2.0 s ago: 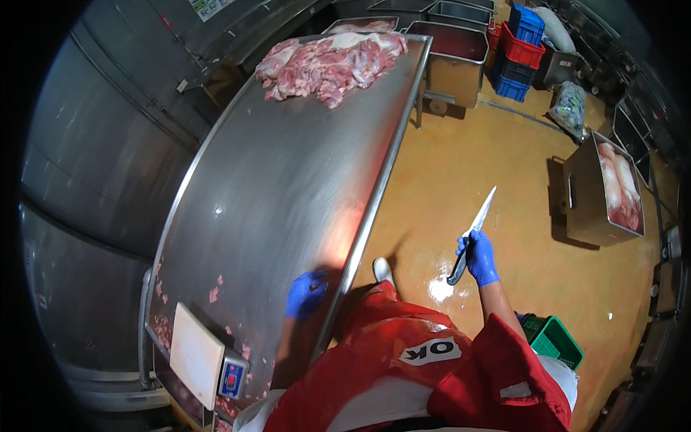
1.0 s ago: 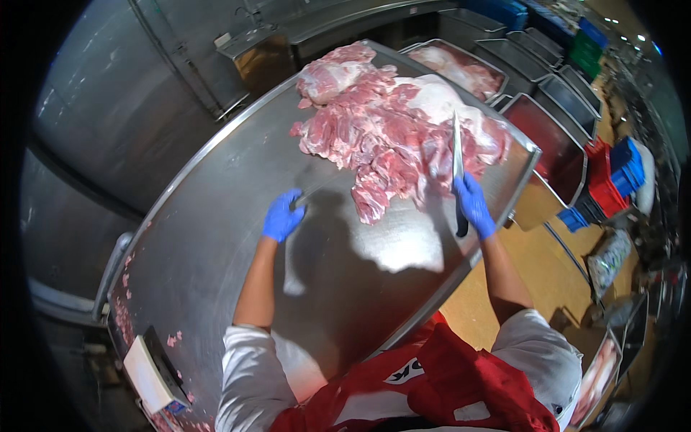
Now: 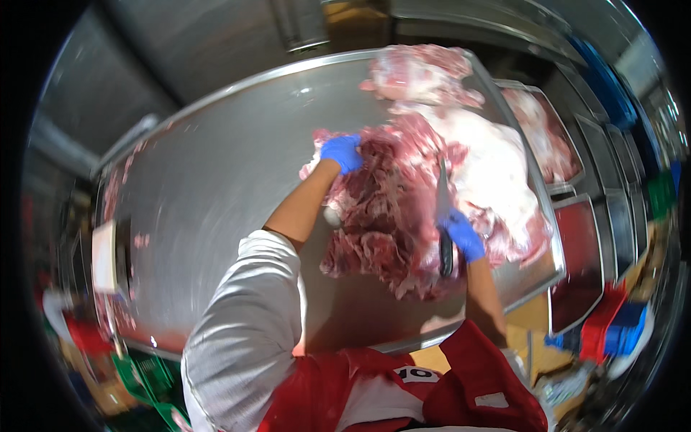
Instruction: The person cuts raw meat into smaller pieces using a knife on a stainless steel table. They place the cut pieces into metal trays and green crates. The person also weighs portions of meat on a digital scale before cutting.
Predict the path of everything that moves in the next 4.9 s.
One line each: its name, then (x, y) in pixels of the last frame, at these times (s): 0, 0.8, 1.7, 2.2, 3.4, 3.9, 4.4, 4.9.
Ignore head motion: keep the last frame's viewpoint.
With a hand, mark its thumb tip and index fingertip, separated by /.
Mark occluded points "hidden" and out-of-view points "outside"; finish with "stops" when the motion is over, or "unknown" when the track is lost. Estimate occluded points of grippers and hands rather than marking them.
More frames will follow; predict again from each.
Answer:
black-handled knife: (444, 216) (337, 216) (593, 224) (573, 201) (489, 236) (353, 145) (522, 178) (528, 198)
large red boneless meat slab: (387, 205) (287, 244) (177, 169) stops
meat slab with white fat: (491, 178) (491, 178) (491, 178) (535, 192) (417, 225) (301, 175) (273, 181) (326, 103)
pink marbled meat slab: (421, 75) (421, 75) (421, 75) (421, 75) (421, 75) (421, 75) (421, 75) (474, 69)
left hand: (362, 158)/(359, 146) (326, 308)/(303, 275) (474, 165)/(477, 148) (542, 136)/(530, 117) (446, 316)/(428, 278) (317, 244)/(280, 211) (291, 186)/(278, 165) (492, 80)/(488, 54)
right hand: (439, 218)/(437, 217) (329, 216)/(333, 217) (596, 216)/(590, 219) (572, 191)/(568, 196) (486, 225)/(480, 226) (339, 134)/(339, 140) (521, 172)/(515, 175) (529, 183)/(526, 190)

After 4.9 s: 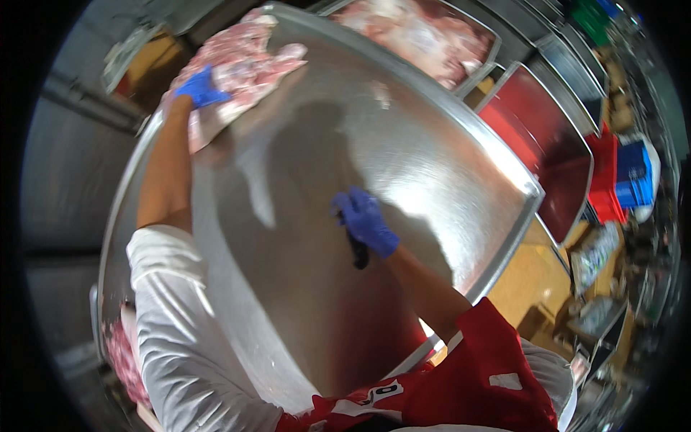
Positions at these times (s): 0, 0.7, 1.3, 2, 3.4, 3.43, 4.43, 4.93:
black-handled knife: (348, 216) (342, 201) (350, 163) (281, 98) (268, 20) (270, 10) (135, 158) (147, 87)
large red boneless meat slab: (124, 362) (124, 362) (124, 362) (124, 362) (124, 362) (124, 362) (78, 231) (91, 230)
meat slab with white fat: (140, 282) (108, 158) (108, 158) (108, 158) (108, 158) (108, 158) (118, 157) (138, 122)
pink marbled meat slab: (232, 73) (225, 81) (232, 107) (221, 131) (207, 116) (208, 109) (176, 89) (176, 89)
left hand: (228, 97)/(210, 65) (220, 119)/(204, 108) (235, 200)/(225, 189) (255, 202)/(246, 195) (205, 210)/(187, 205) (201, 221)/(189, 213) (82, 234)/(69, 230) (99, 229)/(99, 217)
right hand: (338, 197)/(342, 206) (329, 191)/(333, 197) (340, 152)/(341, 160) (282, 102)/(279, 101) (254, 21)/(260, 24) (248, 19)/(256, 22) (123, 148)/(137, 136) (141, 91)/(145, 77)

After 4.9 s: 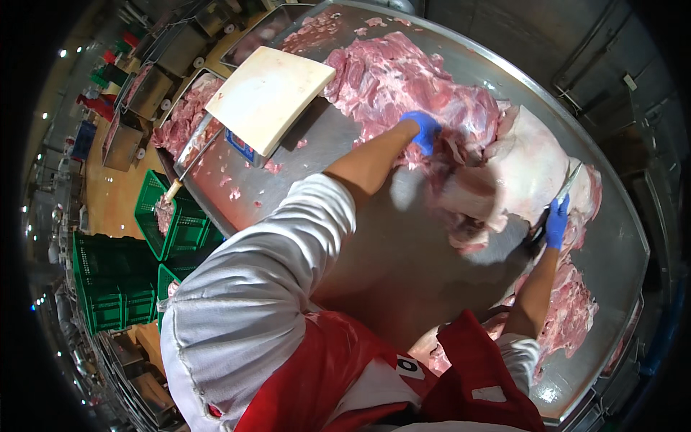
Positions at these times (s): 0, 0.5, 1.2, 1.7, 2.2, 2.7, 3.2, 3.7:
black-handled knife: (556, 202) (535, 208) (493, 223) (504, 227) (502, 224) (496, 248) (482, 306) (466, 325)
large red boneless meat slab: (410, 103) (418, 167) (395, 187) (395, 187) (395, 187) (395, 187) (395, 187) (401, 199)
meat slab with white fat: (524, 178) (549, 181) stops
left hand: (425, 152)/(434, 140) (421, 234)/(442, 212) (267, 135)/(271, 147) (285, 124)/(293, 134) (281, 189)/(276, 181) (328, 99)/(303, 89) (281, 69)/(263, 70) (388, 145)/(393, 116)
right hand: (555, 199)/(565, 194) (537, 199)/(540, 193) (490, 219)/(499, 208) (498, 216)/(502, 207) (495, 220)/(499, 213) (497, 243)/(501, 239) (484, 296)/(488, 289) (465, 315)/(473, 307)

